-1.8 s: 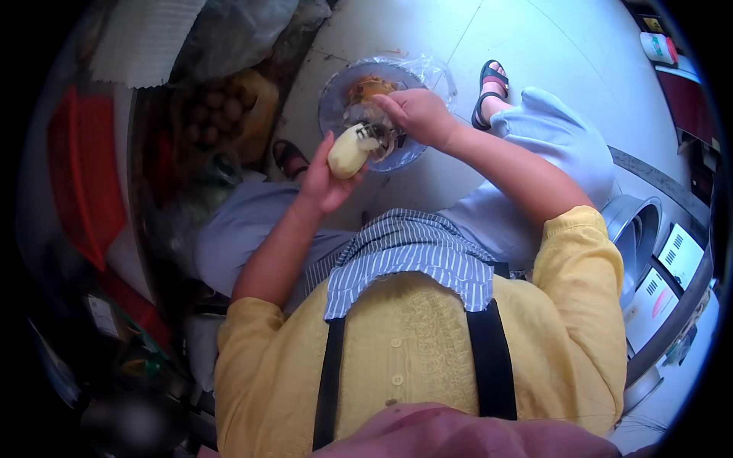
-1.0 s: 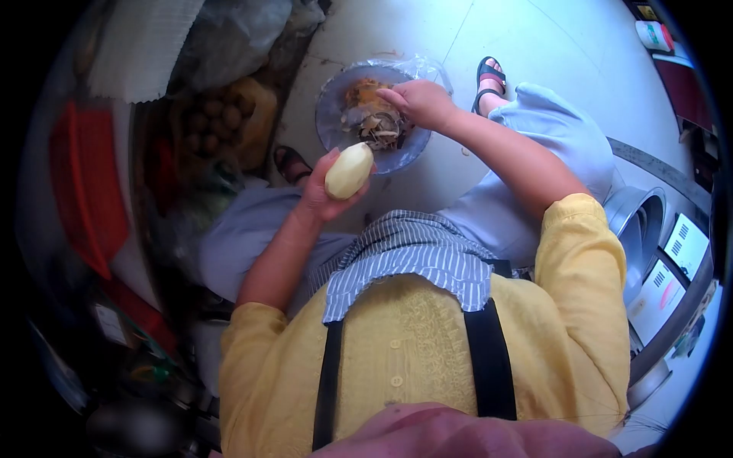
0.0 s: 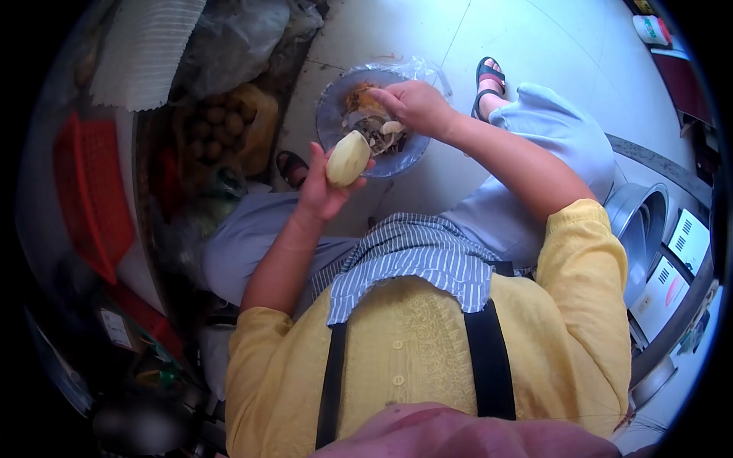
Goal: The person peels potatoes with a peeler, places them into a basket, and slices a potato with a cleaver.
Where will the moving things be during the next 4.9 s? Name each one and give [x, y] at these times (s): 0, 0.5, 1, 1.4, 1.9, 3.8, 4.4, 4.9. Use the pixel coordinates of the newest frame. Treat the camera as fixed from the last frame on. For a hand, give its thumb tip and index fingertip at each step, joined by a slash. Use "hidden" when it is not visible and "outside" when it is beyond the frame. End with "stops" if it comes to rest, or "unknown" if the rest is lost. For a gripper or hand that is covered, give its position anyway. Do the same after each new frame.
peeled pale yellow potato: [348, 158] [358, 171] [354, 156] [349, 157] [317, 151] [310, 128] [309, 146] [319, 124]
metal Y-shaped peeler: [369, 124] [389, 126] [374, 124] [378, 104] [472, 106] [459, 109] [437, 21] [384, 56]
left hand: [321, 143]/[355, 140] [346, 160]/[365, 149] [333, 142]/[359, 144] [329, 141]/[354, 143] [291, 139]/[323, 135] [284, 119]/[313, 114] [285, 137]/[311, 132] [295, 117]/[318, 112]
right hand: [372, 95]/[388, 110] [378, 98]/[398, 106] [368, 102]/[390, 109] [380, 77]/[397, 89] [466, 120]/[487, 126] [459, 97]/[461, 100] [422, 35]/[426, 41] [392, 58]/[394, 53]

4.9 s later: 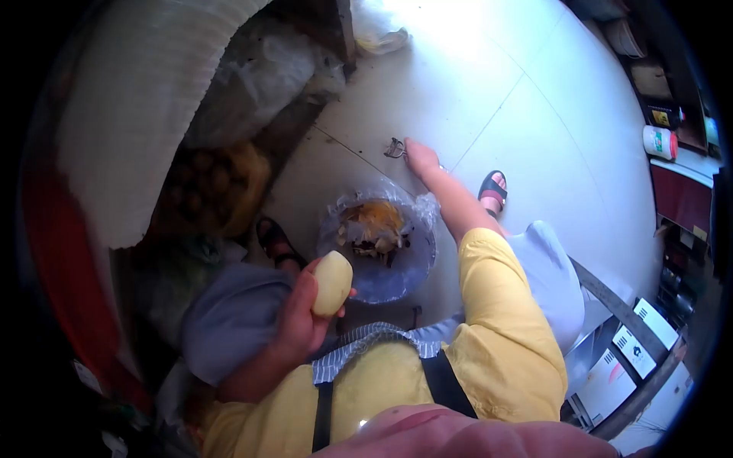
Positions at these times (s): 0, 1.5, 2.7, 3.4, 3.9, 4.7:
peeled pale yellow potato: [331, 284] [348, 293] [357, 305] [349, 312] [357, 309] [359, 312]
metal Y-shaped peeler: [397, 149] [383, 328] [378, 318] [379, 289] [383, 291] [375, 291]
left hand: [307, 275]/[328, 259] [339, 323]/[320, 283] [363, 332]/[361, 296] [347, 320]/[362, 299] [366, 332]/[366, 296] [367, 328]/[362, 303]
right hand: [405, 155]/[408, 148] [368, 342]/[372, 335] [383, 307]/[398, 297] [388, 274]/[402, 267] stops

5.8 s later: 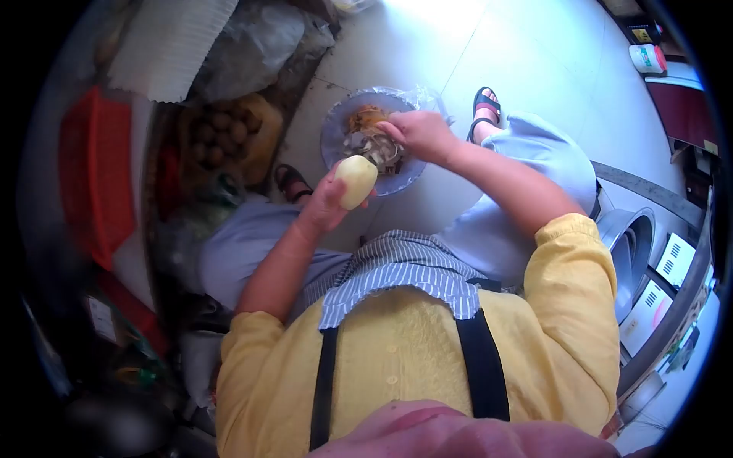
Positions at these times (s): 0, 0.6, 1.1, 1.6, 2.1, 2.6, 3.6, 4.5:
peeled pale yellow potato: [355, 181] [198, 154] [100, 165] [103, 135] stops
metal Y-shaped peeler: [376, 148] [377, 134] [370, 133] [377, 132] [375, 128] [371, 127] [363, 128] [361, 130]
left hand: [338, 179]/[364, 164] [168, 212]/[143, 175] [81, 215]/[73, 208] [96, 274]/[91, 262] [229, 211]/[223, 202] [247, 170]/[239, 155] [208, 172]/[206, 169] [206, 169]/[201, 165]
right hand: [381, 127]/[392, 132] [381, 123]/[399, 129] [378, 129]/[395, 131] [379, 129]/[395, 133] [378, 129]/[391, 131] [374, 127]/[388, 129] [367, 129]/[383, 132] [366, 130]/[381, 129]

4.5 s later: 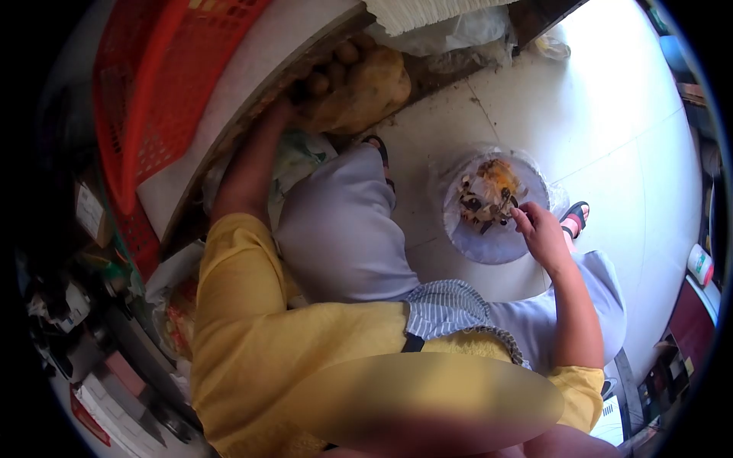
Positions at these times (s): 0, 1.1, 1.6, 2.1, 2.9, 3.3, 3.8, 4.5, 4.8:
metal Y-shaped peeler: [507, 203] [508, 200] [504, 202] [506, 200] [513, 223] [535, 248] [523, 258] [514, 260] [508, 257]
brown-skinned potato: hidden hidden hidden hidden [407, 174] [488, 249] [490, 277] [494, 265] [490, 268]
left hand: [297, 90]/[293, 81] [309, 69]/[301, 61] [311, 69]/[301, 61] [296, 81]/[285, 73] [386, 135]/[439, 149] [472, 238]/[501, 224] [476, 315]/[499, 241] [478, 269]/[502, 245] [475, 262]/[500, 244]
right hand: [515, 212]/[521, 216] [513, 208]/[517, 215] [509, 211]/[513, 216] [511, 207]/[516, 212] [521, 241]/[519, 234] [543, 267]/[537, 258] [533, 277]/[524, 265] [534, 265]/[532, 262] [536, 249]/[530, 250]

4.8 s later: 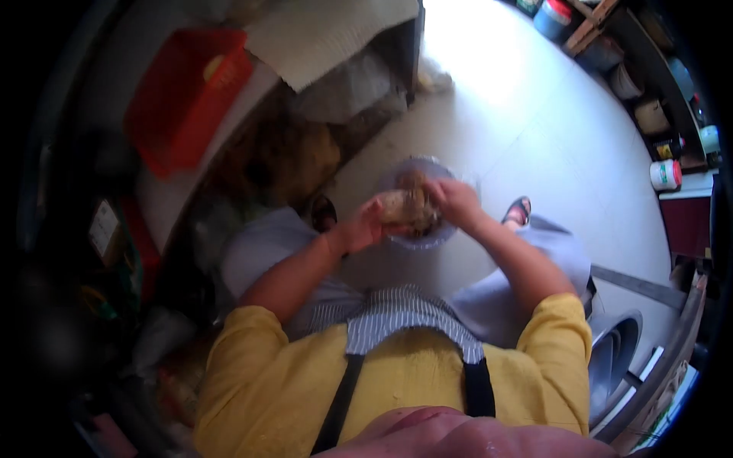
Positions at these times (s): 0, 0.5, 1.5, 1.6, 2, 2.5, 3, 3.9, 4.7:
metal Y-shaped peeler: [415, 203] [405, 208] [414, 207] [428, 201] [433, 200] [416, 204] [416, 202] [438, 201] [431, 204]
left hand: [378, 198]/[405, 196] [389, 204]/[407, 194] [404, 210]/[406, 200] [404, 209]/[409, 200] [398, 203]/[404, 190] [407, 204]/[411, 195] [407, 207]/[409, 191] [397, 198]/[407, 188] [403, 205]/[412, 196]
right hand: [428, 183]/[432, 194] [415, 192]/[423, 198] [426, 192]/[430, 202] [432, 189]/[436, 200] [445, 189]/[452, 202] [428, 190]/[431, 202] [427, 190]/[431, 201] [447, 187]/[450, 201] [437, 190]/[438, 203]

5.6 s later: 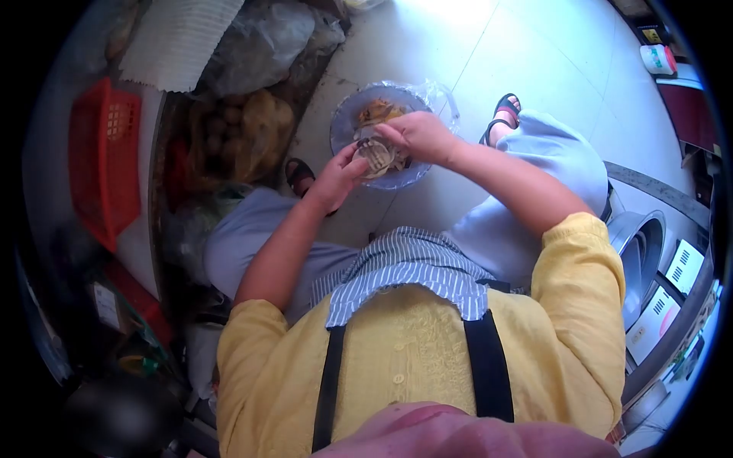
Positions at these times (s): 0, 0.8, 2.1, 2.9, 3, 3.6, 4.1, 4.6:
metal Y-shaped peeler: [376, 152] [393, 134] [378, 154] [388, 139] [388, 137] [378, 144] [400, 135] [397, 135]
brown-skinned potato: [371, 158] [350, 146] [374, 159] [360, 152] [360, 152] [364, 155] [364, 160] [361, 153]
left hand: [363, 159]/[372, 144] [326, 142]/[357, 130] [365, 162]/[370, 142] [340, 146]/[362, 134] [341, 146]/[362, 135] [351, 156]/[359, 133] [345, 152]/[368, 137] [343, 156]/[363, 134]
right hand: [380, 129]/[393, 136] [401, 118]/[411, 133] [384, 133]/[395, 143] [391, 122]/[402, 136] [388, 121]/[400, 135] [384, 127]/[395, 140] [404, 121]/[415, 133] [398, 119]/[414, 135]

